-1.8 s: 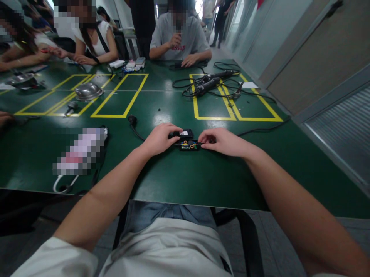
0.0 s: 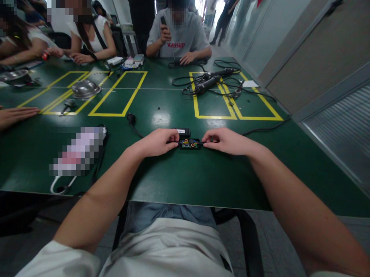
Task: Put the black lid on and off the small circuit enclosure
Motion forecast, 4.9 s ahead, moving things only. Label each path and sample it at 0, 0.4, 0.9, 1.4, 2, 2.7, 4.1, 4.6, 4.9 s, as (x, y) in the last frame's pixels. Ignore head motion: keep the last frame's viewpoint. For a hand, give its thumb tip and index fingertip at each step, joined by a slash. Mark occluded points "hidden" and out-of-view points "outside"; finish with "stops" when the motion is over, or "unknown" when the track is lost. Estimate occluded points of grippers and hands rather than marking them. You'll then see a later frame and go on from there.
black lid with white label: (182, 132) (182, 132) (182, 132) (182, 132) (182, 132) (190, 140) (180, 131) stops
left hand: (175, 145)/(175, 145) (176, 142)/(175, 143) (176, 144)/(175, 145) (176, 144)/(176, 145) (179, 142)/(179, 146) (184, 144)/(190, 138) (175, 135)/(168, 139) (177, 140)/(162, 149) (177, 137)/(162, 147)
right hand: (202, 146)/(201, 146) (203, 142)/(200, 144) (203, 145)/(200, 146) (203, 145)/(201, 145) (202, 145)/(200, 145) (202, 144)/(199, 145) (204, 141)/(209, 145) (199, 138)/(220, 145) (201, 134)/(221, 142)

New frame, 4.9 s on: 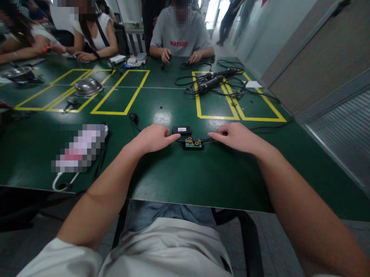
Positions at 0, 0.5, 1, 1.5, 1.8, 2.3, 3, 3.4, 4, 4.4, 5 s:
black lid with white label: (182, 130) (182, 130) (182, 130) (192, 135) (194, 142) (194, 142) (184, 132) (184, 132) (185, 131) (194, 136) (194, 143)
left hand: (179, 136)/(164, 146) (179, 140)/(164, 149) (178, 137)/(175, 131) (188, 141)/(195, 132) (188, 148)/(198, 141) (190, 147)/(196, 139) (179, 139)/(169, 146) (181, 136)/(169, 145) (182, 135)/(185, 131) (189, 141)/(195, 133) (190, 148)/(196, 141)
right hand: (203, 134)/(224, 142) (201, 138)/(222, 146) (202, 140)/(220, 147) (204, 146)/(209, 147) (204, 146)/(209, 147) (204, 146)/(208, 147) (199, 141)/(216, 149) (200, 139)/(218, 145) (200, 141)/(216, 146) stops

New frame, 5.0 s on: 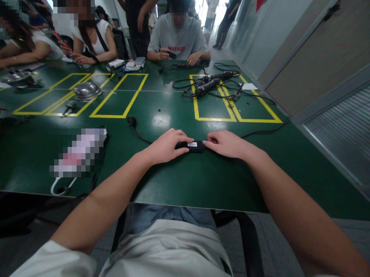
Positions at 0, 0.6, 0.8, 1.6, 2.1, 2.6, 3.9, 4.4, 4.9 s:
black lid with white label: (193, 145) (182, 134) (182, 133) (182, 133) (181, 134) (193, 144) stops
left hand: (188, 150)/(194, 143) (178, 138)/(181, 132) (178, 136)/(178, 130) (181, 140)/(169, 148) (179, 138)/(183, 131) (188, 149)/(195, 143) stops
right hand: (201, 143)/(212, 147) (201, 143)/(215, 150) (201, 143)/(215, 150) (199, 143)/(215, 149) (201, 141)/(212, 148) (202, 142)/(213, 148) (204, 149)/(213, 147) stops

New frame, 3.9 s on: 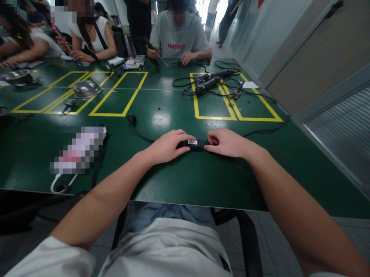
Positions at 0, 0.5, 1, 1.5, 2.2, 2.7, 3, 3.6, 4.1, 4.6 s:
black lid with white label: (193, 143) (193, 143) (193, 144) (193, 143) (193, 144) (193, 144) (190, 136) (183, 133) stops
left hand: (188, 148)/(196, 141) (188, 148)/(195, 141) (188, 148)/(196, 141) (188, 149)/(196, 142) (187, 149)/(195, 141) (187, 150)/(195, 141) (185, 141)/(188, 123) (177, 137)/(182, 132) (181, 140)/(169, 147) (181, 138)/(170, 146)

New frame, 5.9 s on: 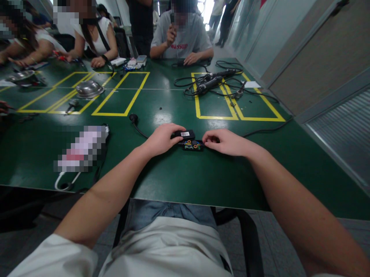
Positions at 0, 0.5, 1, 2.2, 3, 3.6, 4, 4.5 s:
black lid with white label: (185, 135) (188, 135) (186, 135) (195, 144) stops
left hand: (181, 138)/(186, 132) (183, 140)/(188, 136) (181, 139)/(185, 135) (187, 146)/(197, 142) (190, 151)/(194, 146) (191, 152)/(196, 145) (192, 151)/(197, 144) (191, 152)/(196, 142)
right hand: (203, 145)/(203, 147) (203, 146)/(203, 147) (202, 145)/(203, 147) (205, 150)/(205, 151) (203, 154)/(198, 145) (199, 154)/(195, 147) stops

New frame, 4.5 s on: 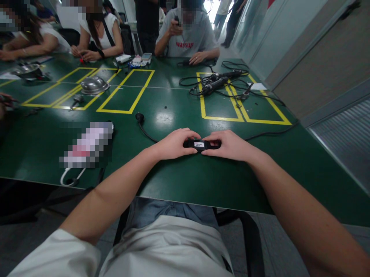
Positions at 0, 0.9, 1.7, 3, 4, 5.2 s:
black lid with white label: (199, 145) (199, 145) (199, 145) (187, 133) stops
left hand: (195, 151)/(200, 141) (195, 151)/(198, 143) (195, 151)/(198, 142) (187, 138)/(176, 144) (184, 137)/(188, 126) (185, 138)/(188, 131)
right hand: (201, 153)/(201, 148) (199, 153)/(197, 146) (199, 152)/(197, 146) (204, 142)/(219, 149) (206, 142)/(217, 147) (204, 141)/(215, 149)

